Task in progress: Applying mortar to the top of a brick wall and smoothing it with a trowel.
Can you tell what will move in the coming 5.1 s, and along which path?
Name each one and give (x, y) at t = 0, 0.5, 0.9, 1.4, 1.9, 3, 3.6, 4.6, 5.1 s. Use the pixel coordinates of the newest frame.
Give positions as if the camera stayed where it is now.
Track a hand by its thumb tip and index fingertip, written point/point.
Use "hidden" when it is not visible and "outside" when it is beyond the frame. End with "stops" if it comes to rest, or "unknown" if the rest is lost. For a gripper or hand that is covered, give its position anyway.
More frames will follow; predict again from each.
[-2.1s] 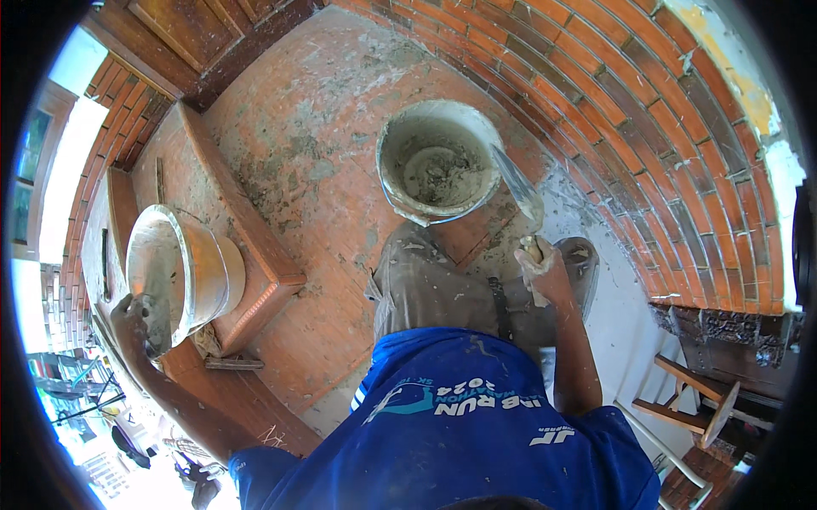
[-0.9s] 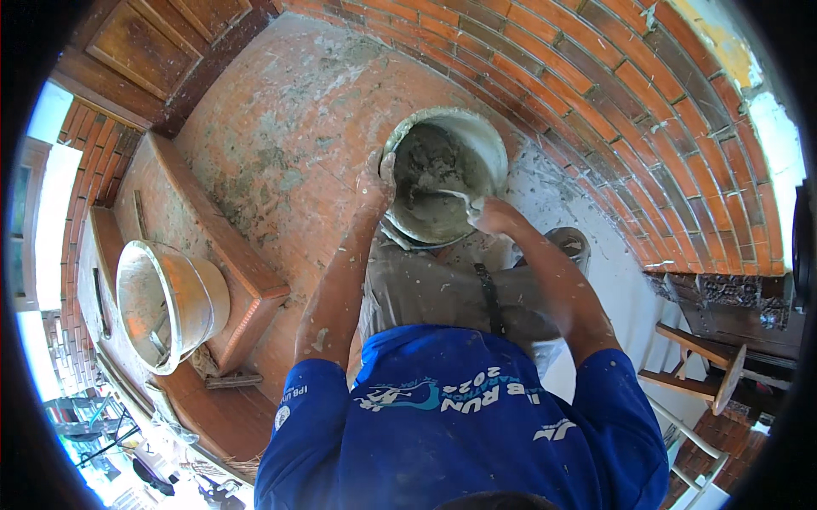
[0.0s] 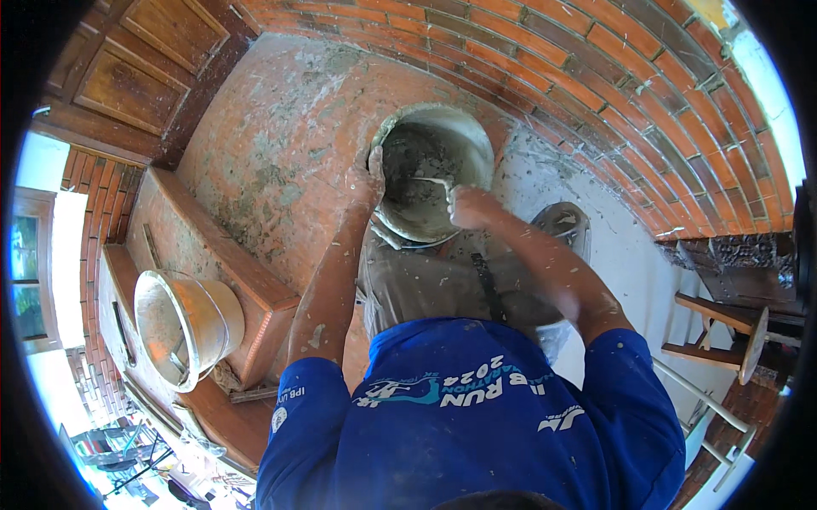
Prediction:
pointed steel trowel with wooden handle: (431, 180) (431, 172) (440, 171) (452, 194) (437, 196) (432, 213) (416, 214) (518, 134) (723, 47)
grey-white bucket of mortar: (430, 175) (426, 175) (442, 174) (444, 179) (442, 178) (448, 177) (438, 179) (420, 169) (445, 177)
left hand: (376, 148)/(369, 144) (374, 150)/(366, 147) (396, 141)/(386, 136) (403, 147)/(392, 143) (393, 149)/(384, 144) (400, 146)/(392, 141) (389, 151)/(381, 144) (360, 146)/(365, 148) (397, 151)/(387, 146)
right hand: (452, 211)/(457, 208) (450, 216)/(450, 212) (459, 215)/(462, 211) (485, 197)/(485, 191) (462, 202)/(458, 199) (460, 212)/(458, 210) (441, 220)/(439, 217) (527, 193)/(522, 180) (693, 35)/(687, 33)

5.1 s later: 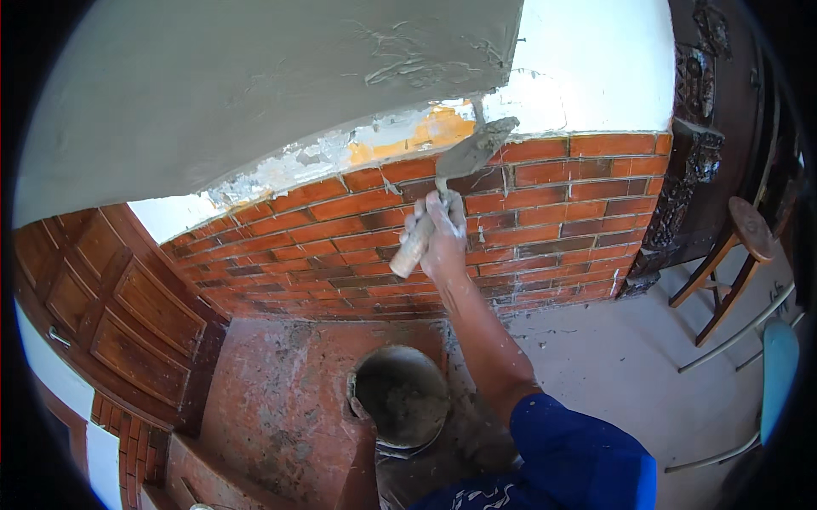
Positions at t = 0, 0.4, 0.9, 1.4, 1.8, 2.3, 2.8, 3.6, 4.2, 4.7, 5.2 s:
pointed steel trowel with wooden handle: (457, 166) (426, 111) (429, 91) (316, 162) (451, 105) (392, 101) (454, 103) (444, 140) (375, 104) (413, 210) (496, 95)
right hand: (431, 195)/(432, 194) (403, 126)/(407, 126) (394, 103)/(400, 96) (298, 184)/(306, 183) (416, 123)/(429, 117) (357, 130)/(371, 120) (418, 119)/(429, 115) (437, 154)/(414, 166) (357, 112)/(337, 123) (435, 247)/(433, 252) (519, 123)/(532, 111)

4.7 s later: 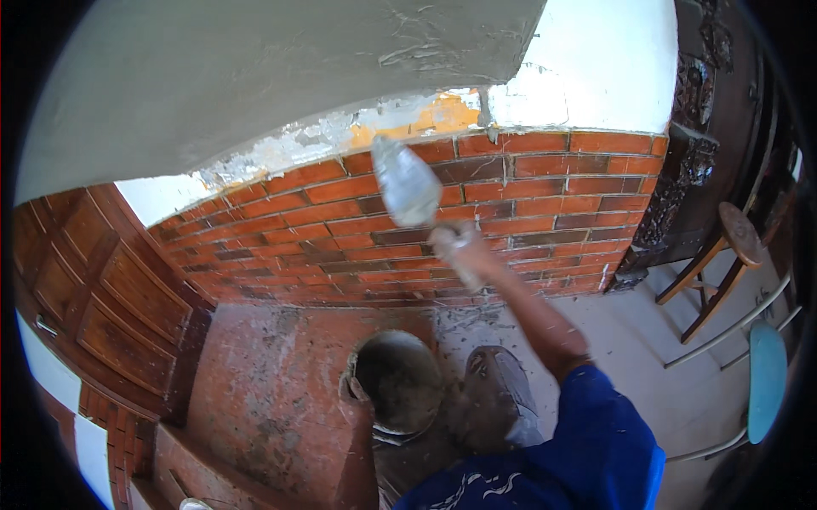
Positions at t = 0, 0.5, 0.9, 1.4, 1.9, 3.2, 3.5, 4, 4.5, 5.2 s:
pointed steel trowel with wooden handle: (414, 196) (501, 87) (499, 56) (511, 81) (540, 37) (392, 410) (393, 400) (391, 405) (390, 403) (415, 337)
left hand: (354, 380)/(348, 374) (356, 380)/(350, 373) (352, 379)/(346, 374) (348, 379)/(342, 377) (352, 373)/(344, 369) (341, 386)/(337, 385) (338, 383)/(334, 383) (340, 382)/(337, 382) stops
right hand: (434, 234)/(432, 239) (523, 116)/(535, 105) (539, 100)/(551, 96) (543, 108)/(559, 106) (568, 92)/(577, 82) (408, 401)/(406, 396) (409, 390)/(409, 385) (414, 400)/(406, 395) (418, 400)/(408, 394) (444, 354)/(448, 341)

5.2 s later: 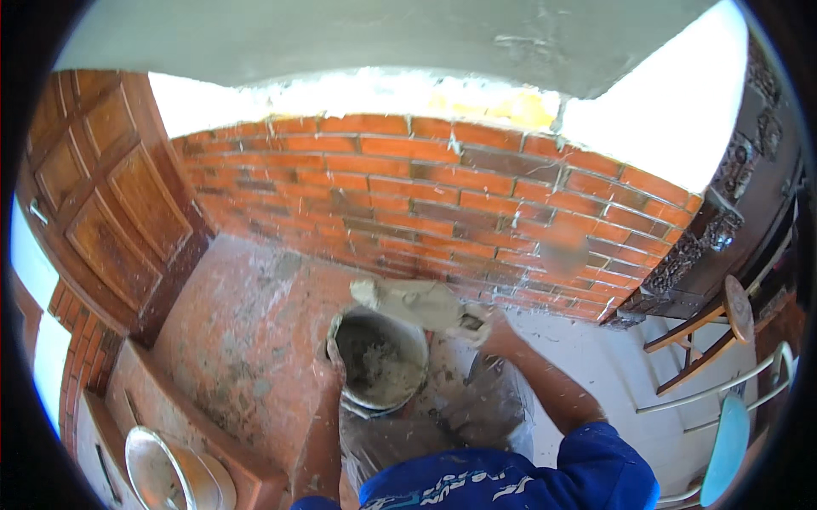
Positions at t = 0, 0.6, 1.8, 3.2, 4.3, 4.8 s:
pointed steel trowel with wooden handle: (428, 307) (582, 66) (594, 63) (600, 81) (602, 81) (588, 93)
right hand: (453, 332)/(459, 319) (616, 108)/(623, 110) (631, 103)/(640, 107) (623, 116)/(634, 115) (630, 120)/(638, 119) (613, 129)/(618, 126)

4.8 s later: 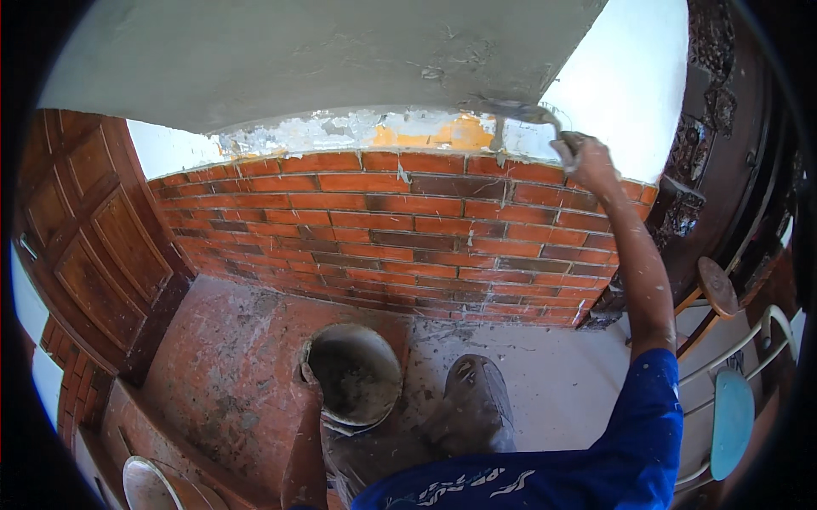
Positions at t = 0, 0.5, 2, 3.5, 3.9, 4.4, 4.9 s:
pointed steel trowel with wooden handle: (529, 113) (564, 121) (345, 397) (435, 216) (502, 89) (494, 81) (519, 99)
right hand: (555, 144)/(562, 140) (584, 173)/(583, 168) (366, 398)/(365, 395) (460, 246)/(469, 238) (532, 120)/(544, 120) (525, 110)/(543, 113) (553, 134)/(562, 136)

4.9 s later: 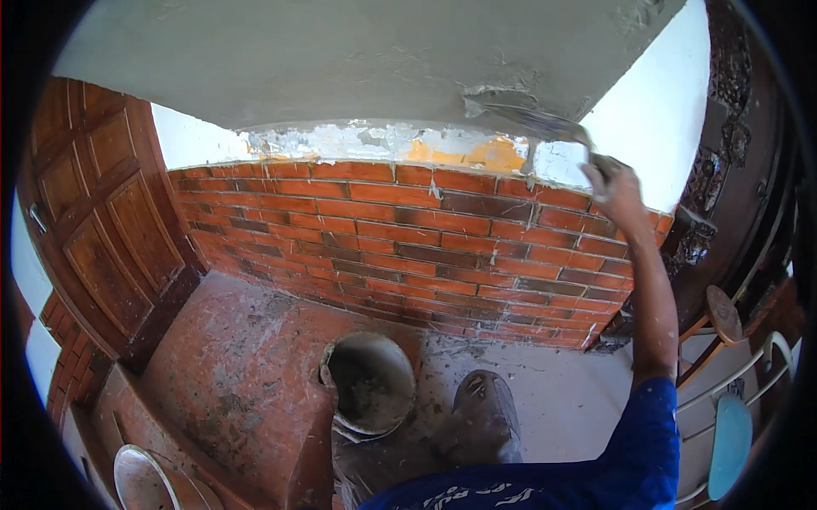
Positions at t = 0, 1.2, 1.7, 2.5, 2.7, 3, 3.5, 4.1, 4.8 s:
pointed steel trowel with wooden handle: (555, 126) (547, 121) (504, 101) (548, 121) (546, 125) (583, 127) (677, 79) (376, 384) (378, 404)
left hand: (323, 367)/(319, 364) (328, 370)/(323, 367) (330, 367)/(324, 366) (328, 365)/(324, 363) (329, 365)/(325, 364) (325, 367)/(323, 362) (321, 369)/(320, 367) (320, 379)/(315, 377) (324, 382)/(322, 381)
right hand: (584, 162)/(592, 164) (572, 144)/(580, 143) (526, 133)/(541, 129) (575, 155)/(580, 156) (569, 151)/(576, 151) (608, 154)/(616, 156) (691, 145)/(686, 153) (397, 395)/(399, 385) (401, 401)/(399, 397)

